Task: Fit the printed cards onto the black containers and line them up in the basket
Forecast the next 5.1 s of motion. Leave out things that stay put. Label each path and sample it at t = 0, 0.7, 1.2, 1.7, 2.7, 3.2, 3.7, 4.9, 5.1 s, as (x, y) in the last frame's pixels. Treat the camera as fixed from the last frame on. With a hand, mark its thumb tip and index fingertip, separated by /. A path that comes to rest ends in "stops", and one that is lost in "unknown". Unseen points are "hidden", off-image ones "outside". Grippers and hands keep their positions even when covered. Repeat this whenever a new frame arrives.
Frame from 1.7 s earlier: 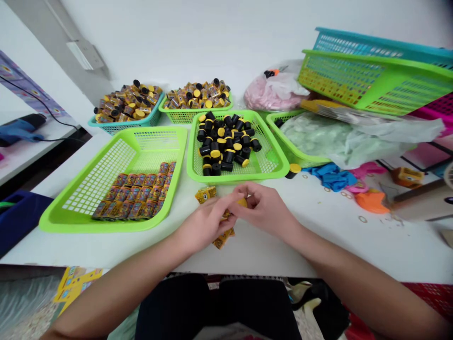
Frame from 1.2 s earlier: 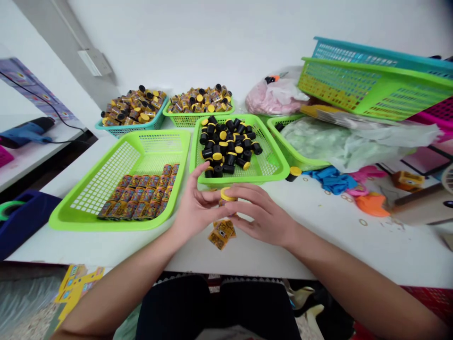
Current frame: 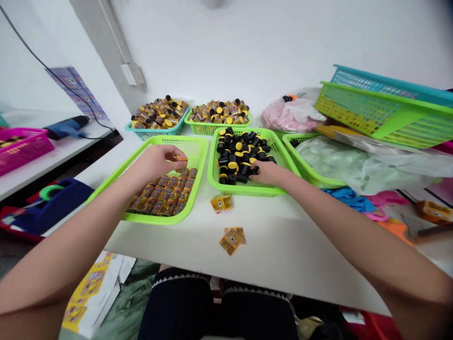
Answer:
black container with yellow lid: hidden (271, 163) (274, 180) (269, 192) (252, 205) (244, 209) (238, 207) (166, 171) hidden
black container with yellow lid: hidden hidden hidden hidden hidden hidden hidden (261, 167) (271, 161)
yellow printed card sleeve: (229, 244) (229, 244) (234, 261) (253, 211) (249, 210) (243, 215) (237, 212) (166, 171) hidden
left hand: (186, 164)/(183, 162) (219, 220)/(226, 201) (234, 265)/(243, 264) (252, 211)/(247, 181) (258, 211)/(228, 167) (264, 225)/(250, 187) (252, 223)/(247, 186) (176, 171)/(171, 166) (186, 165)/(180, 149)
right hand: (252, 178)/(252, 170) (259, 165)/(258, 151) (273, 186)/(272, 174) (277, 186)/(268, 181) (254, 210)/(250, 199) (244, 220)/(243, 203) (239, 222)/(236, 206) (260, 176)/(255, 166) (271, 168)/(275, 156)

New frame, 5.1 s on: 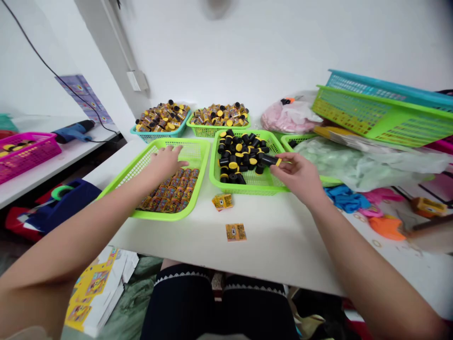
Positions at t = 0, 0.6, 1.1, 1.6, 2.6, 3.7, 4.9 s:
black container with yellow lid: (270, 161) (274, 171) (266, 176) (265, 177) (263, 179) (253, 202) (251, 210)
yellow printed card sleeve: (236, 231) (245, 283) (248, 220) (229, 236) (246, 205) (235, 202) (248, 216)
left hand: (189, 166)/(183, 151) (236, 290)/(243, 275) (244, 221)/(232, 220) (238, 246)/(225, 239) (253, 202)/(247, 195) (238, 182)/(239, 207) (258, 222)/(239, 176)
right hand: (270, 167)/(274, 156) (273, 179)/(274, 167) (267, 185)/(268, 173) (266, 185)/(267, 173) (267, 189)/(270, 175) (259, 210)/(257, 194) (265, 215)/(241, 205)

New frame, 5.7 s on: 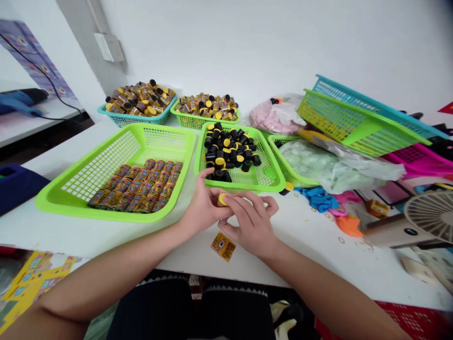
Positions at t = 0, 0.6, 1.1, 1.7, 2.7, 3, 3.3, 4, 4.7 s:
black container with yellow lid: (222, 200) (221, 213) (193, 196) (125, 161) (126, 166) stops
black container with yellow lid: hidden hidden hidden (238, 166) (348, 190) (321, 185) (297, 175) (289, 181) (251, 189)
yellow printed card sleeve: (220, 202) (221, 216) (191, 201) (125, 161) (126, 165) stops
yellow printed card sleeve: (224, 246) (224, 246) (224, 246) (224, 246) (223, 264) (218, 257) (225, 242) (244, 197) (237, 196)
left hand: (237, 210)/(218, 172) (240, 229)/(237, 177) (203, 203)/(198, 187) (145, 157)/(142, 157) (206, 284)/(222, 266) (201, 275)/(219, 265) (217, 245)/(223, 244) (237, 197)/(241, 191) (232, 194)/(242, 180)
right hand: (228, 212)/(225, 200) (223, 227)/(222, 213) (208, 212)/(206, 186) (235, 169)/(234, 163) (350, 167)/(313, 145) (344, 165)/(305, 142) (308, 161)/(279, 153) (296, 172)/(284, 167) (259, 183)/(266, 193)

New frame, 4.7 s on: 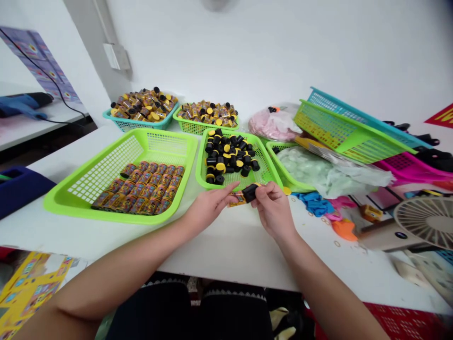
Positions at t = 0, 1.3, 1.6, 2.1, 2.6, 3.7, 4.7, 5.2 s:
black container with yellow lid: (251, 193) (236, 198) (238, 198) (240, 200) (237, 206) (213, 197) hidden hidden
yellow printed card sleeve: (237, 199) (233, 198) (235, 198) (238, 202) (234, 207) (210, 199) hidden hidden
left hand: (232, 198)/(242, 184) (245, 206)/(210, 161) (248, 209)/(212, 163) (248, 216)/(218, 164) (241, 225)/(229, 168) (218, 197)/(222, 189) (153, 128)/(147, 116) (136, 50)/(138, 40)
right hand: (258, 187)/(264, 197) (232, 209)/(239, 192) (237, 209)/(244, 192) (237, 214)/(248, 199) (237, 219)/(245, 207) (230, 214)/(239, 192) (151, 284)/(144, 263) outside

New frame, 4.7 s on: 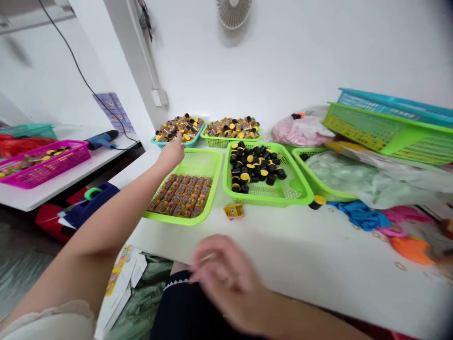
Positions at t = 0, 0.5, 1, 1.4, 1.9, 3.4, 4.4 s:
black container with yellow lid: hidden hidden hidden hidden hidden (275, 208) (260, 209)
yellow printed card sleeve: (234, 211) (234, 211) (234, 211) (237, 209) (244, 220) (263, 215) (257, 211)
left hand: (187, 148)/(182, 140) (179, 99)/(180, 92) (220, 163)/(232, 155) (236, 220)/(237, 216) (240, 230)/(246, 224) (257, 215)/(257, 188) (264, 220)/(253, 191)
right hand: (196, 265)/(191, 248) outside/(124, 300) outside/(201, 338) (232, 189)/(243, 186) unknown

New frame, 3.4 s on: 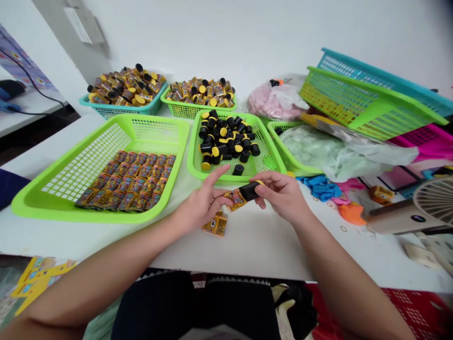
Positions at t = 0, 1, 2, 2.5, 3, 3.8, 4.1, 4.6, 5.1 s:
black container with yellow lid: (248, 191) (231, 192) (231, 193) (187, 158) (171, 146) (174, 151) stops
black container with yellow lid: hidden hidden hidden hidden (251, 153) (274, 163) (274, 163) (251, 181) (233, 195)
yellow printed card sleeve: (235, 199) (227, 195) (228, 197) (185, 160) (171, 146) (174, 151) stops
yellow printed card sleeve: (214, 225) (214, 225) (214, 225) (214, 225) (214, 225) (213, 220) (220, 221) (227, 194) (225, 198)
left hand: (228, 199)/(228, 167) (236, 204)/(224, 171) (243, 206)/(212, 168) (199, 163)/(194, 153) (183, 148)/(176, 149) (205, 238)/(217, 228) (216, 222)/(228, 215) (229, 191)/(226, 204) (238, 207)/(234, 166)
right hand: (255, 187)/(252, 182) (239, 197)/(239, 183) (228, 205)/(230, 189) (240, 157)/(242, 146) (243, 155)/(245, 145) (271, 159)/(281, 155) (274, 159)/(282, 152) (258, 176)/(252, 169) (236, 208)/(236, 187)

